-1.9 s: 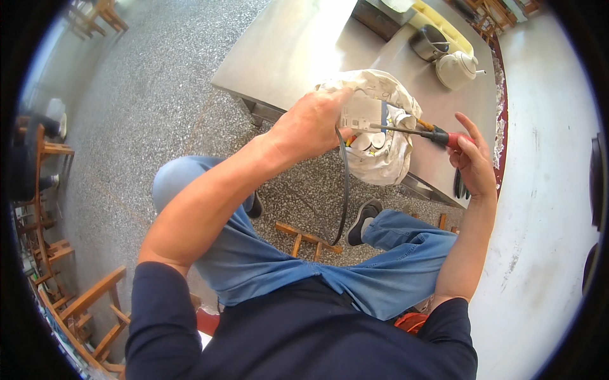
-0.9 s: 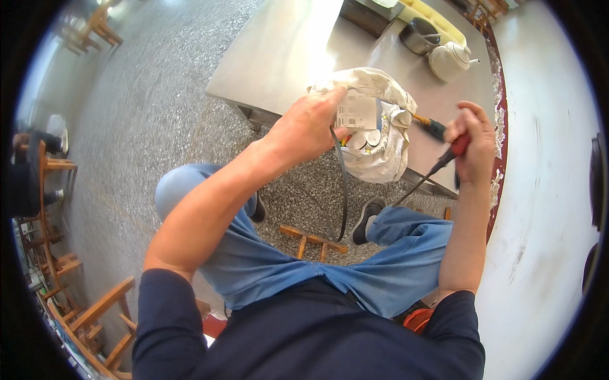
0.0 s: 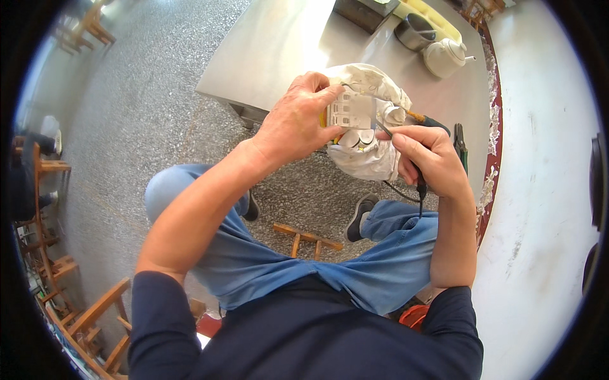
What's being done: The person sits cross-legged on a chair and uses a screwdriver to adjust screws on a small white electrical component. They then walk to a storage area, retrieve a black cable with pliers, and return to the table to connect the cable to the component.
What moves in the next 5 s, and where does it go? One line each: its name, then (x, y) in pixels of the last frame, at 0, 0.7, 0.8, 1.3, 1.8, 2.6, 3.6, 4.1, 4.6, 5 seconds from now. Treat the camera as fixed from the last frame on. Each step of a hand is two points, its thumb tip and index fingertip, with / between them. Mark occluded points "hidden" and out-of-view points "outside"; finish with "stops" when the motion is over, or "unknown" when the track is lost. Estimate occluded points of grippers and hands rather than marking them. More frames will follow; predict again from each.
red-handled screwdriver: (421, 185) (430, 169) (430, 170) (418, 182) (416, 179) (411, 176) (445, 157) (439, 129) (423, 139) (421, 141)
white circuit breaker with blue switches: (351, 110) (360, 120) (361, 120) (365, 126) (366, 129) (365, 125) (364, 114) (352, 108) (344, 106) (341, 106)
black cable: (395, 188) (414, 194) (415, 195) (377, 151) (376, 155) (383, 150) (404, 159) (357, 161) (293, 141) (238, 112)
left hand: (337, 122)/(339, 83) (345, 133)/(368, 96) (345, 134)/(372, 99) (342, 135)/(378, 107) (348, 140)/(382, 110) (348, 137)/(377, 105) (353, 117)/(353, 112) (339, 104)/(339, 100) (326, 97)/(327, 96) (320, 96)/(321, 94)
right hand: (394, 140)/(379, 137) (402, 165)/(386, 151) (403, 166)/(388, 152) (400, 175)/(392, 165) (394, 187)/(390, 177) (405, 169)/(402, 163) (449, 111)/(437, 99) (490, 127)/(480, 111) (458, 139)/(450, 135) (454, 140)/(444, 138)

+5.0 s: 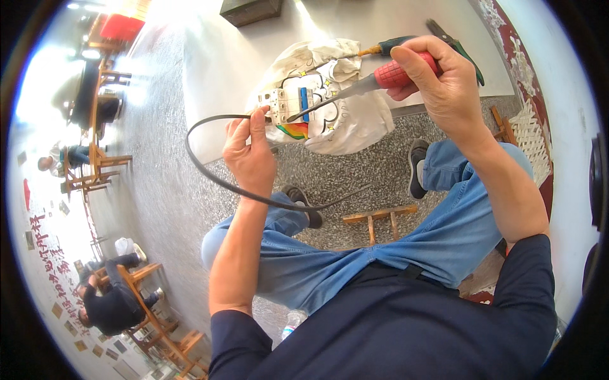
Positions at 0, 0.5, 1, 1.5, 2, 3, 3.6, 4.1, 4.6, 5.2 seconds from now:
red-handled screwdriver: (364, 85) (359, 85) (351, 87) (354, 104) (351, 118) (350, 113) (367, 106) (374, 102) (373, 107) (374, 112)
black cable: (211, 177) (172, 185) (161, 194) (180, 188) (187, 182) (179, 185) (224, 195) (223, 202) stops
left hand: (261, 114)/(265, 109) (247, 113)/(256, 109) (243, 114)/(252, 109) (249, 113)/(256, 108) (254, 112)/(262, 109) (248, 112)/(258, 109) (265, 113)/(269, 107) stops
right hand: (396, 55)/(393, 57) (389, 60)/(388, 61) (376, 73)/(381, 60) (367, 116)/(380, 82) (376, 140)/(391, 102) (370, 128)/(380, 94) (401, 111)/(391, 83) (410, 114)/(393, 72) (397, 113)/(397, 89) (401, 123)/(386, 96)

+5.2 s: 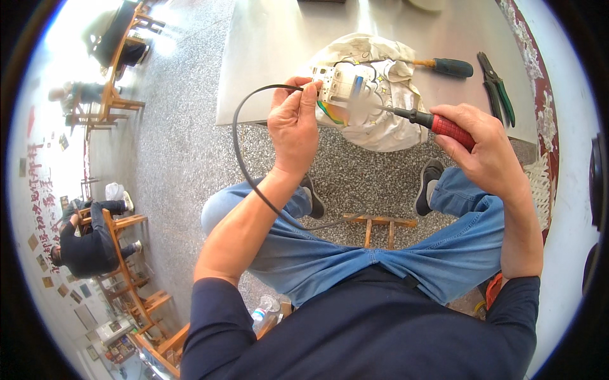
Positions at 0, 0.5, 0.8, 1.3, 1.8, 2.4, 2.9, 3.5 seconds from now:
red-handled screwdriver: (422, 119) (424, 120) (426, 124) (425, 128) (431, 126) (431, 133) (429, 125) (422, 124)
white circuit breaker with blue switches: (339, 86) (340, 84) (340, 92) (351, 84) (358, 86) (359, 86) (356, 84) (346, 85)
black cable: (241, 164) (262, 159) (284, 171) (336, 162) (380, 155) (423, 153) (388, 153) (317, 163)
left hand: (316, 89)/(321, 84) (325, 92)/(322, 80) (346, 119)/(334, 59) (359, 113)/(348, 63) (363, 111)/(353, 64) (367, 110)/(356, 64) (364, 109)/(353, 63) (352, 114)/(347, 66)
right hand: (443, 137)/(438, 108) (438, 133)/(432, 117) (440, 140)/(439, 117) (441, 145)/(432, 119) (441, 131)/(439, 116) (442, 126)/(428, 142) (436, 136)/(432, 119) (433, 138)/(428, 113)

